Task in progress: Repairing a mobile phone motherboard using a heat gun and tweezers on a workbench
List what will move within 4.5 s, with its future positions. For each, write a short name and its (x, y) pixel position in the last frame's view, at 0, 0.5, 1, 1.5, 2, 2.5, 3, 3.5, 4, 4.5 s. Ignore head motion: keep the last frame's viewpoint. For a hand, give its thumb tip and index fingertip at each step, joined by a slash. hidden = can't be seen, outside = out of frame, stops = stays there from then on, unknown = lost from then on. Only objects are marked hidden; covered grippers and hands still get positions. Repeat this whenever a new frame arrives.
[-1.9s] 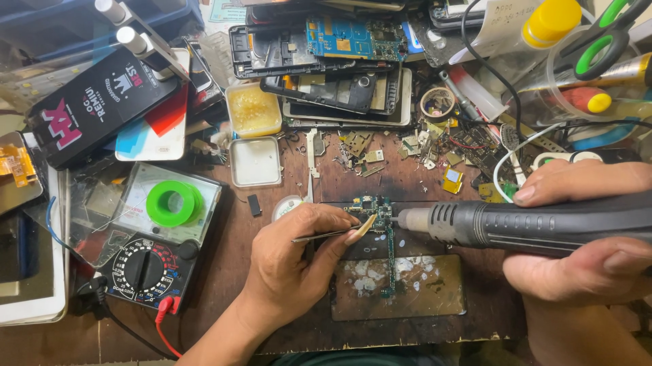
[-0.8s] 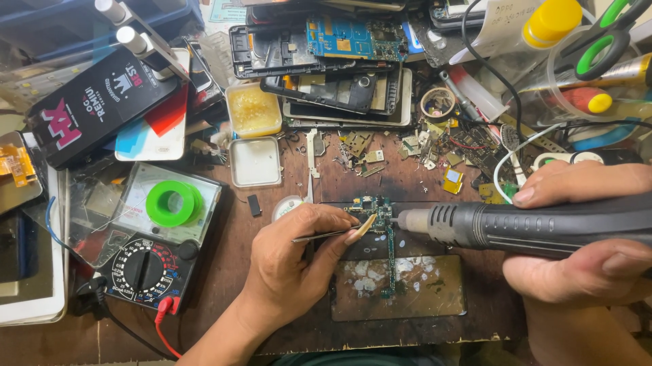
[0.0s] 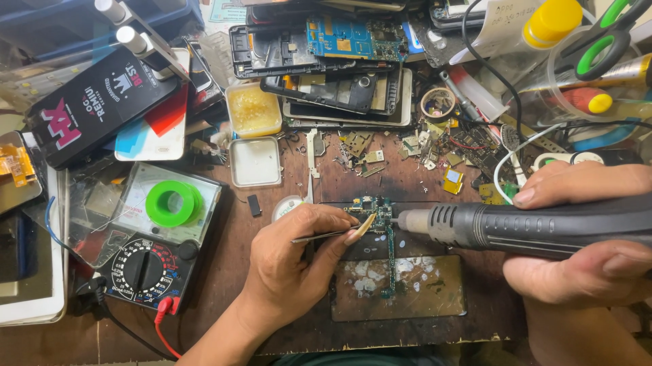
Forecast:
metal tweezers: (330, 234) (297, 226) (311, 229) (320, 232) (323, 236) (330, 236) stops
left hand: (352, 234)/(343, 228) (323, 223)/(311, 217) (335, 226)/(327, 223) (341, 230)/(334, 224) (348, 232)/(341, 226) (353, 232)/(345, 229) stops
right hand: (633, 253)/(571, 213) (626, 252)/(585, 216) (628, 245)/(561, 213) (628, 241)/(544, 209) (630, 250)/(577, 218) (630, 248)/(566, 213) (625, 250)/(571, 209) (623, 255)/(582, 218) (627, 253)/(577, 212) (629, 253)/(584, 217)

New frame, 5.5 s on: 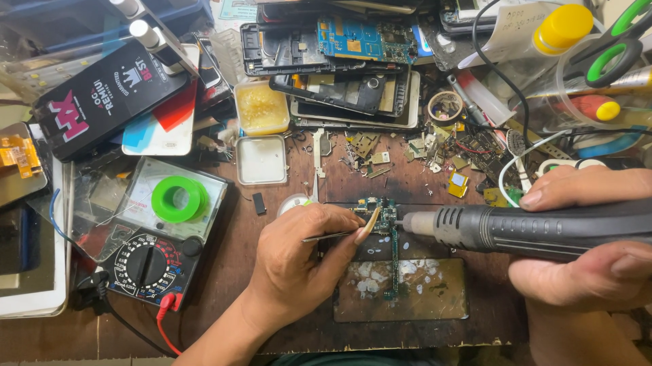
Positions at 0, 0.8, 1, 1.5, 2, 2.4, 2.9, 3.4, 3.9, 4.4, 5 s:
right hand: (636, 257)/(577, 217) (639, 259)/(573, 218) (633, 266)/(604, 225) (619, 264)/(608, 236) (618, 257)/(598, 226) (633, 261)/(586, 218) (621, 260)/(601, 230) (650, 251)/(567, 214) (635, 250)/(573, 224) (647, 252)/(563, 221) (638, 254)/(571, 223)

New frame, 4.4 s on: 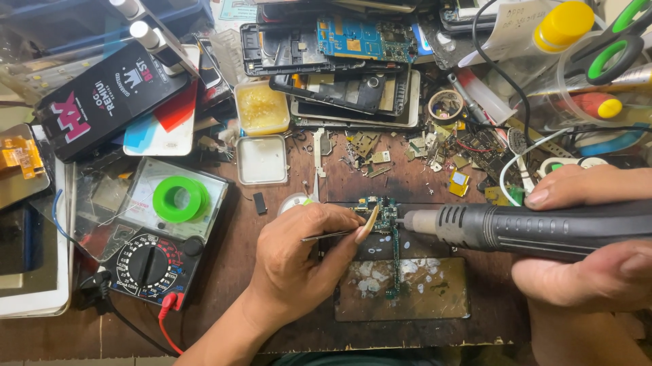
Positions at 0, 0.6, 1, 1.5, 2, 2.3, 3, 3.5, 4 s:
black hot air gun: (535, 228) (535, 229) (537, 228) (536, 228) (535, 229) (534, 229) (536, 229) (542, 228) (553, 227)
metal tweezers: (338, 233) (336, 234) (339, 233) (339, 233) (339, 233) (339, 233) (339, 234) (333, 234) (310, 224)
left hand: (362, 232)/(353, 227) (361, 231)/(353, 228) (361, 232)/(353, 229) (361, 232)/(353, 229) (362, 232)/(354, 229) (361, 231)/(352, 228) (361, 232)/(353, 229) (359, 231)/(351, 228) (336, 216)/(326, 215)
right hand: (648, 250)/(564, 218) (640, 251)/(572, 220) (637, 254)/(591, 217) (637, 254)/(576, 216) (633, 256)/(590, 214) (643, 252)/(562, 218) (643, 244)/(569, 222) outside/(575, 218) outside/(599, 222)

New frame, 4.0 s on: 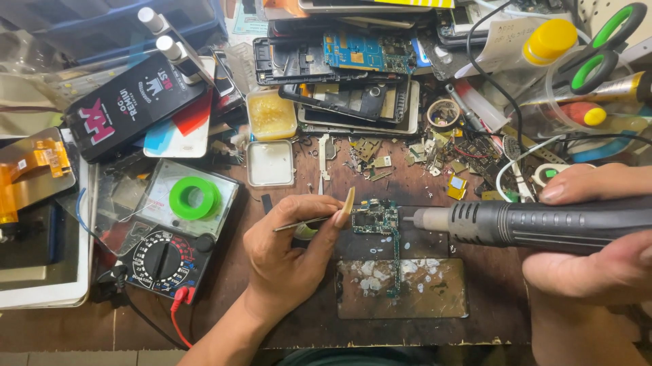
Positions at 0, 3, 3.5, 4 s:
metal tweezers: (316, 221) (306, 228) (287, 223) (253, 216)
left hand: (340, 214)/(331, 212) (328, 221)/(316, 217) (305, 218)/(297, 210) (267, 211)/(247, 210)

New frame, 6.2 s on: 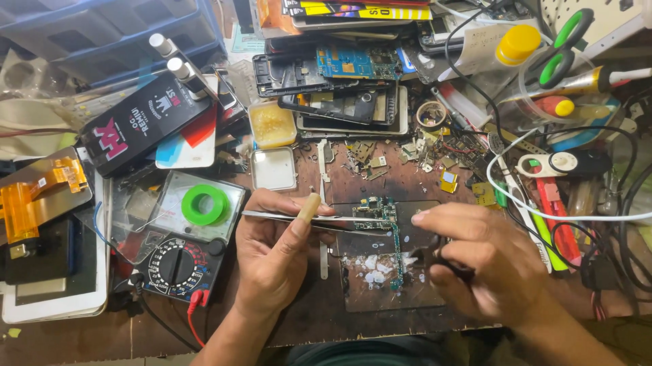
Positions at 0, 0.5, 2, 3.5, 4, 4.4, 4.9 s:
metal tweezers: (311, 218) (321, 219) (331, 226) (338, 225) (339, 225) (339, 225) (315, 200)
small dark cutting pliers: (436, 256) (421, 244) (408, 262) (392, 274) (392, 275) (392, 275) (484, 244)
left hand: (304, 220)/(299, 213) (310, 218)/(307, 212) (321, 222)/(321, 211) (330, 213)/(335, 181) (332, 215)/(335, 187) (332, 215)/(335, 188) (305, 195)/(297, 187)
right hand: (435, 275)/(444, 254) (417, 258)/(428, 242) (411, 275)/(421, 259) (382, 290)/(409, 271) (384, 290)/(412, 275) (384, 291)/(412, 278) (480, 262)/(497, 251)

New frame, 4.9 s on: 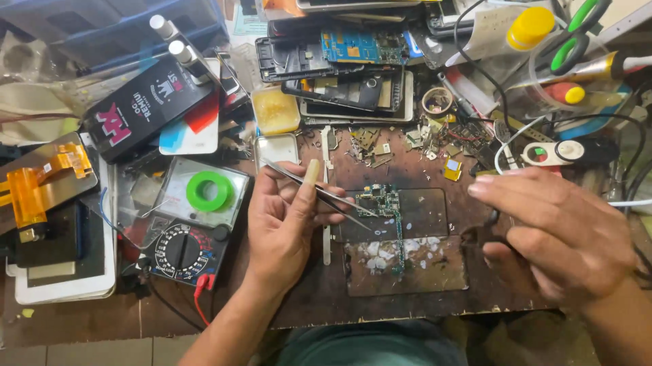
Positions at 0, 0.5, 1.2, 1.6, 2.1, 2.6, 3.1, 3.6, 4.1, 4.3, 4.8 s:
metal tweezers: (319, 190) (298, 178) (301, 182) (306, 187) (311, 202) (308, 203) (315, 199) (329, 208) (334, 210) (336, 211) (366, 219)
small dark cutting pliers: (489, 236) (435, 182) (420, 193) (418, 194) (425, 192) (426, 195) (422, 200) (423, 197) (424, 195) (424, 196) (437, 196)
left hand: (309, 185)/(301, 177) (291, 180)/(281, 175) (294, 183)/(281, 178) (305, 185)/(290, 185) (304, 197)/(288, 198) (303, 199)/(289, 201) (306, 198)/(292, 195) (317, 211)/(301, 214) (325, 212)/(306, 219) (330, 213)/(309, 220) (366, 235)/(345, 231)
right hand: (485, 254)/(502, 244) (427, 195)/(444, 210) (414, 204)/(437, 212) (412, 204)/(436, 212) (423, 201)/(443, 212) (421, 206)/(443, 215) (416, 215)/(437, 218) (413, 210)/(428, 207) (417, 205)/(430, 207) (417, 207)/(433, 209) (430, 207)/(453, 209)

